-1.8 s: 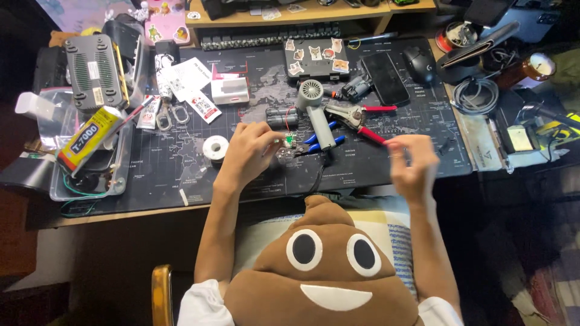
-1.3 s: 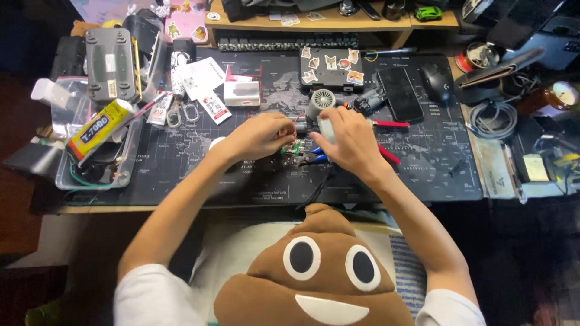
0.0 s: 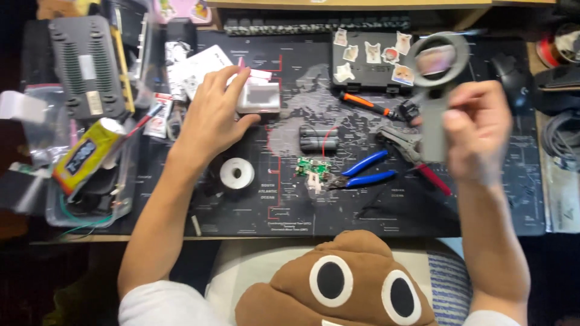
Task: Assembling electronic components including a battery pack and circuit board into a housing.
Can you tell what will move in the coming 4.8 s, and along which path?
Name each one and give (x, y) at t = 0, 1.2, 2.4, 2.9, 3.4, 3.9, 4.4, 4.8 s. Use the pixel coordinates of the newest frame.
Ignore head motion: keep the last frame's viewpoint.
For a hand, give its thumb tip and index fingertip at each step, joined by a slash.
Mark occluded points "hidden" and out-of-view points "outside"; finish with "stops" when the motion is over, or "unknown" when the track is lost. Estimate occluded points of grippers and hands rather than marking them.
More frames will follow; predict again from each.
pale grey handheld fan: (436, 91) (507, 141) stops
white plastic housing: (258, 97) (299, 131) (317, 161) (318, 173) (317, 177) (326, 166) (312, 167) (301, 170)
left hand: (257, 121)/(248, 73) (313, 159)/(297, 84) (327, 174)/(315, 124) (320, 175)/(313, 138) (311, 185)/(326, 182) (311, 158)/(309, 122) (321, 173)/(318, 120) (324, 169)/(318, 127)
right hand: (444, 116)/(454, 105) (462, 157)/(469, 148) (332, 172)/(327, 169) (334, 176)/(325, 174) (335, 189)/(328, 188) (335, 179)/(344, 158) (308, 198)/(320, 176) (309, 199)/(320, 169)

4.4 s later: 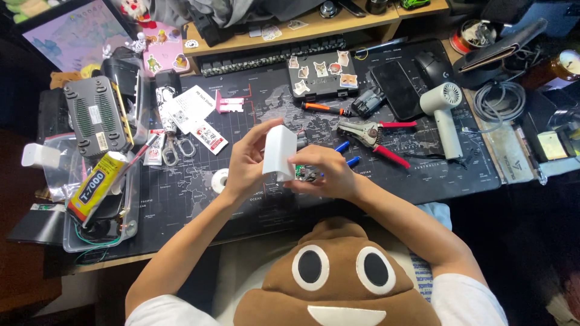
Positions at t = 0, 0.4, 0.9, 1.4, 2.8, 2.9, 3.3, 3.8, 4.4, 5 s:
white plastic housing: (279, 153) (271, 156) (276, 171) (276, 170) (311, 184) (311, 180) (323, 181) (338, 222) (270, 178) (248, 137)
left hand: (288, 158)/(279, 118) (289, 153)/(279, 123) (278, 163)/(274, 154) (271, 152)/(272, 152) (304, 183)/(297, 177) (307, 179)/(298, 174) (324, 181)/(312, 169) (335, 231)/(323, 218) (255, 173)/(250, 171) (246, 125)/(243, 121)
right hand: (284, 182)/(286, 158) (284, 183)/(285, 152) (285, 205)/(286, 143) (280, 193)/(286, 143) (315, 191)/(309, 157) (318, 188)/(310, 157) (327, 195)/(321, 160) (344, 226)/(333, 197) (333, 229)/(320, 189) (331, 263)/(317, 246)

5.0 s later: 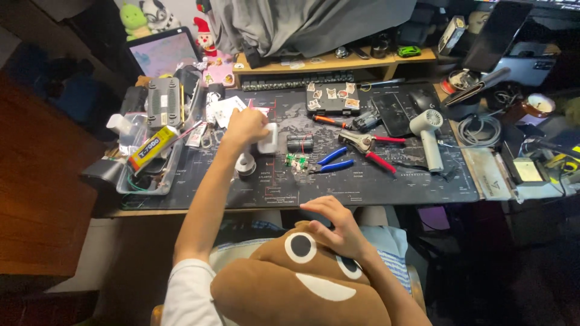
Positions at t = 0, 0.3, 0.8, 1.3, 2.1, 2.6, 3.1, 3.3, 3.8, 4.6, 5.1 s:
white plastic housing: (267, 139) (251, 132) stops
grey battery pack with black tape: (366, 120) (366, 120) (366, 120) (366, 120) (366, 120) (366, 120) (361, 121) (359, 108) (308, 120) (308, 117) (298, 116)
left hand: (267, 128)/(265, 126) (259, 133)/(258, 128) (269, 117)/(273, 115) (285, 130)/(285, 128) (290, 140)/(290, 131) (279, 135)/(280, 129) (277, 125)/(275, 122) (275, 118)/(279, 103) (306, 123)/(314, 115) (302, 127)/(307, 110) (304, 126)/(295, 101)
right hand: (314, 221)/(305, 208) (323, 207)/(313, 196) (308, 123)/(301, 106) (311, 116)/(300, 108) (316, 143)/(307, 132) (367, 86)/(354, 72) (358, 128)/(361, 100) (356, 118)/(355, 88) (303, 129)/(300, 102) (314, 113)/(321, 88) (312, 109)/(316, 92)

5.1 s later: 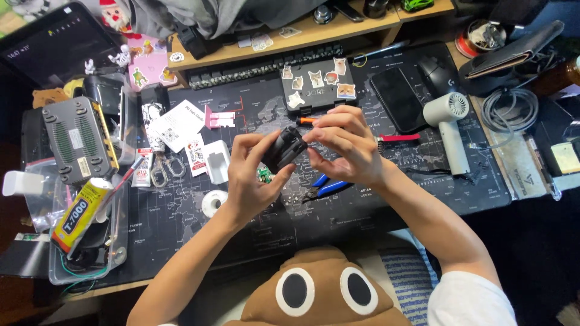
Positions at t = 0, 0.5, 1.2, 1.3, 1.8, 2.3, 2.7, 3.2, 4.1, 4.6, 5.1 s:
grey battery pack with black tape: (284, 150) (281, 156) (283, 164) (280, 162) (279, 164) (278, 161) (280, 161) (276, 158) (285, 159) (294, 168) (288, 160)
left hand: (293, 163)/(276, 129) (290, 167)/(277, 137) (293, 176)/(290, 151) (294, 174)/(289, 147) (296, 174)/(280, 147) (297, 172)/(278, 145) (302, 181)/(277, 143) (301, 176)/(272, 140) (299, 160)/(283, 136) (304, 169)/(294, 145) (305, 172)/(292, 139)
right hand: (305, 146)/(310, 132) (306, 146)/(308, 131) (303, 174)/(292, 148) (303, 171)/(291, 152) (303, 166)/(294, 164) (305, 168)/(295, 170) (305, 167)/(294, 170) (297, 159)/(285, 159) (292, 163)/(293, 155) (298, 164)/(304, 162) (297, 159)/(296, 140)

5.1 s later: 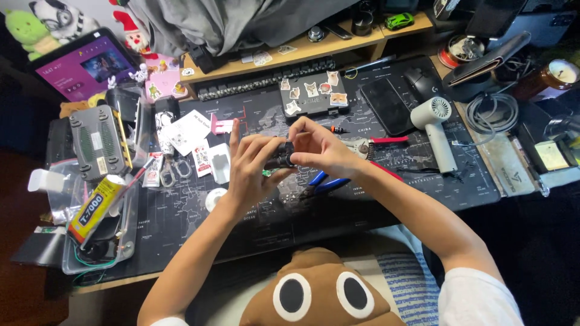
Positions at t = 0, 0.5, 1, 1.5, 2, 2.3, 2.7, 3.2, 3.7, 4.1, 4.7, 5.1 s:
grey battery pack with black tape: (281, 156) (273, 151) (271, 156) (271, 168) (269, 173) (273, 174) (277, 171) (284, 163) (264, 153) (254, 144) (265, 152) (270, 156)
left hand: (297, 167)/(285, 138) (290, 158)/(273, 134) (291, 168)/(274, 132) (282, 191)/(283, 141) (285, 204)/(288, 151) (288, 197)/(289, 152) (289, 194)/(290, 157) (271, 170)/(287, 152) (246, 138)/(275, 139) (236, 134)/(261, 131) (261, 156)/(261, 135) (267, 164)/(268, 140)
right hand: (291, 156)/(289, 140) (289, 148)/(291, 135) (283, 164)/(281, 154) (285, 179)/(275, 170) (284, 190)/(260, 188) (300, 191)/(274, 190) (316, 186)/(297, 180) (307, 186)/(293, 187) (281, 178)/(280, 177) (276, 131)/(270, 128) (267, 141)/(267, 140) (269, 146)/(273, 146)

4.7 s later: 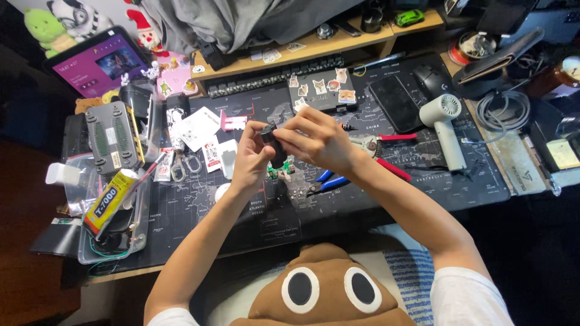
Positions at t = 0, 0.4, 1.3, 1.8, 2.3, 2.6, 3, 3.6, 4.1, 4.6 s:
grey battery pack with black tape: (274, 146) (278, 149) (266, 142) (265, 138) (258, 136) (227, 125) (218, 122) (260, 137) (268, 144) (273, 148)
left hand: (270, 150)/(270, 129) (275, 157)/(277, 134) (248, 141)/(268, 123) (254, 136)/(267, 124) (253, 119)/(256, 120) (206, 109)/(225, 115) (194, 112)/(216, 111) (240, 116)/(251, 110) (284, 158)/(255, 113) (291, 161)/(274, 134)
right hand: (277, 134)/(276, 134) (278, 139)/(282, 139) (280, 150)/(276, 143) (291, 129)/(282, 131) (294, 130)/(285, 135) (279, 158)/(271, 161) (275, 163)/(269, 166) (304, 117)/(294, 119) (291, 143)/(289, 137) (289, 143)/(288, 127)

